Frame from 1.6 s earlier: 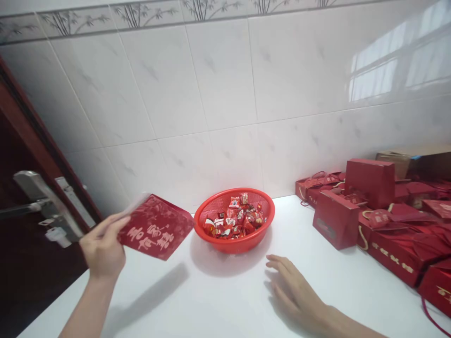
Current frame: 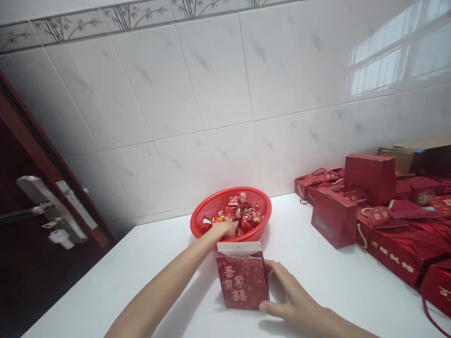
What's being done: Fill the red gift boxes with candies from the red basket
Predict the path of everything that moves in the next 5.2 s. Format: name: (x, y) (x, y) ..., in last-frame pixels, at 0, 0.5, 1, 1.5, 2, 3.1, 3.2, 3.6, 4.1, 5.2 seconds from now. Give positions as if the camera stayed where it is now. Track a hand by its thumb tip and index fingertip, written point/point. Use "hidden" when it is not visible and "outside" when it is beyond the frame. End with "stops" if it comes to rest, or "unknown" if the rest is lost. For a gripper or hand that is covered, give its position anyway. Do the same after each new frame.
left hand: (236, 246)/(238, 225) (237, 238)/(237, 235) (233, 205)/(236, 207) (228, 216)/(236, 206) (234, 213)/(235, 214) (229, 225)/(233, 226) (229, 226)/(233, 228) (238, 234)/(235, 235) (239, 222)/(235, 223) (239, 210)/(233, 214)

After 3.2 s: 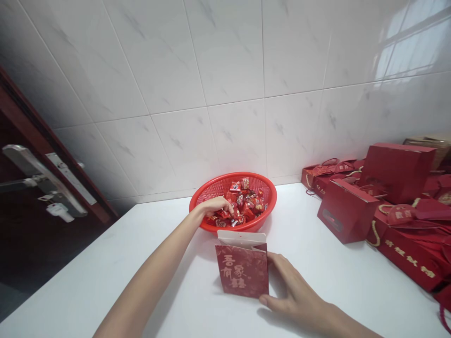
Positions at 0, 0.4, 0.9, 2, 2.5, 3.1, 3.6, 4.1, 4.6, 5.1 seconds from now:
red and gold snack packet: hidden hidden hidden hidden hidden hidden (253, 204) (253, 195) (240, 182) (251, 180)
left hand: (230, 213)/(233, 214) (239, 222)/(236, 221) (240, 210)/(235, 210) (241, 196)/(234, 201) (257, 217)/(261, 209) (233, 200)/(240, 197) (250, 213)/(254, 209) (252, 197)/(252, 190) (237, 184)/(235, 174) (219, 176)/(226, 180)
right hand: (262, 298)/(255, 255) (263, 298)/(255, 255) (261, 299)/(255, 255) (264, 293)/(255, 256) (267, 297)/(254, 258) (266, 297)/(254, 257) (267, 298)/(254, 256) (262, 299)/(255, 255) (280, 213)/(276, 204) (254, 172)/(257, 167)

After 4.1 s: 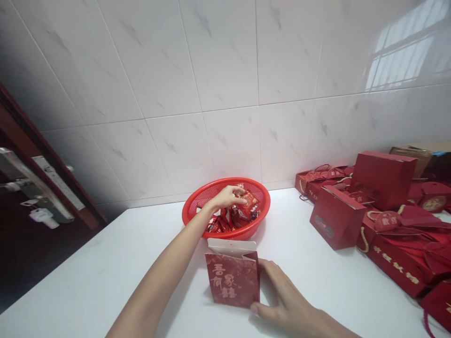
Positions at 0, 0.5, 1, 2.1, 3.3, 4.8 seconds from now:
red floral gift box with gold characters: (233, 277) (230, 285) stops
red and gold snack packet: (247, 201) (232, 189) (241, 189) (231, 210) (229, 204) (261, 303)
small red wrapped candies: hidden hidden (188, 221) hidden (189, 246) hidden
left hand: (246, 204)/(246, 196) (230, 192)/(229, 180) (211, 184)/(218, 188) (223, 211)/(230, 208) (219, 206)/(225, 201) (245, 227)/(254, 224)
right hand: (252, 310)/(247, 263) (271, 222)/(267, 212) (244, 181)/(248, 176) (233, 193)/(239, 196) (234, 193)/(238, 196) (254, 288)/(246, 290)

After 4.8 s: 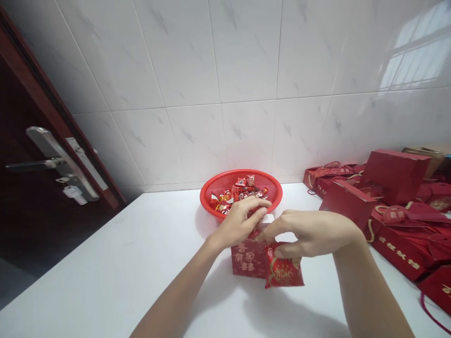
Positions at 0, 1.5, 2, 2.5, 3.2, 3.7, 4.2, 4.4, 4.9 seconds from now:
red floral gift box with gold characters: (250, 255) hidden hidden (260, 241) stops
red and gold snack packet: (283, 267) (269, 222) (267, 235) (254, 224) (254, 221) (254, 218) (249, 218) (253, 221) (251, 225)
right hand: (278, 254)/(269, 257) (280, 210)/(274, 212) (281, 222)/(270, 231) (270, 219)/(262, 224) (271, 218)/(270, 218) (267, 213)/(273, 212) (267, 213)/(264, 216) (262, 221)/(259, 225) (263, 217)/(253, 222)

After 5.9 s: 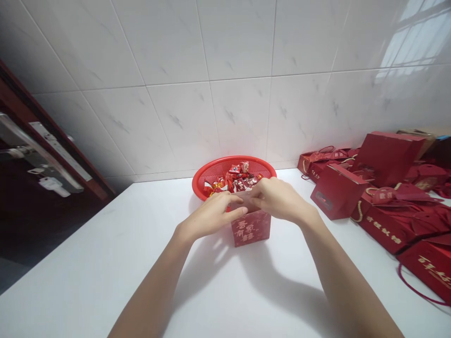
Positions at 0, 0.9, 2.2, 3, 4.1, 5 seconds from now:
red floral gift box with gold characters: (251, 224) (256, 218) (259, 211) (258, 216) (258, 215) (256, 208)
left hand: (246, 209)/(250, 214) (240, 199)/(245, 178) (240, 185)/(238, 170) (239, 187)/(238, 178) (238, 185)/(237, 179) (237, 178)/(233, 176)
right hand: (254, 201)/(262, 210) (269, 191)/(271, 190) (264, 177)/(265, 168) (265, 182)/(262, 173) (259, 176)/(260, 174) (264, 171)/(263, 176)

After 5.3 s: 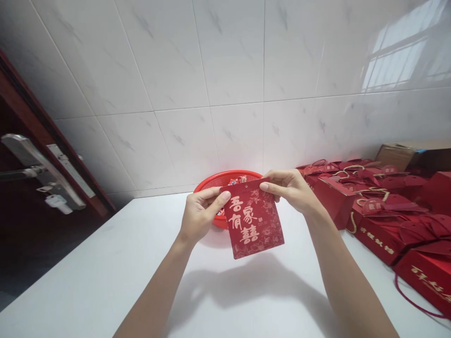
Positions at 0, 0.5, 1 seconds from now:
red floral gift box with gold characters: (253, 219) (250, 220) (256, 230)
left hand: (232, 193)/(233, 202) (229, 193)/(230, 204) (238, 200)/(235, 213)
right hand: (259, 184)/(259, 189) (258, 187)/(258, 189) (267, 197)/(265, 197)

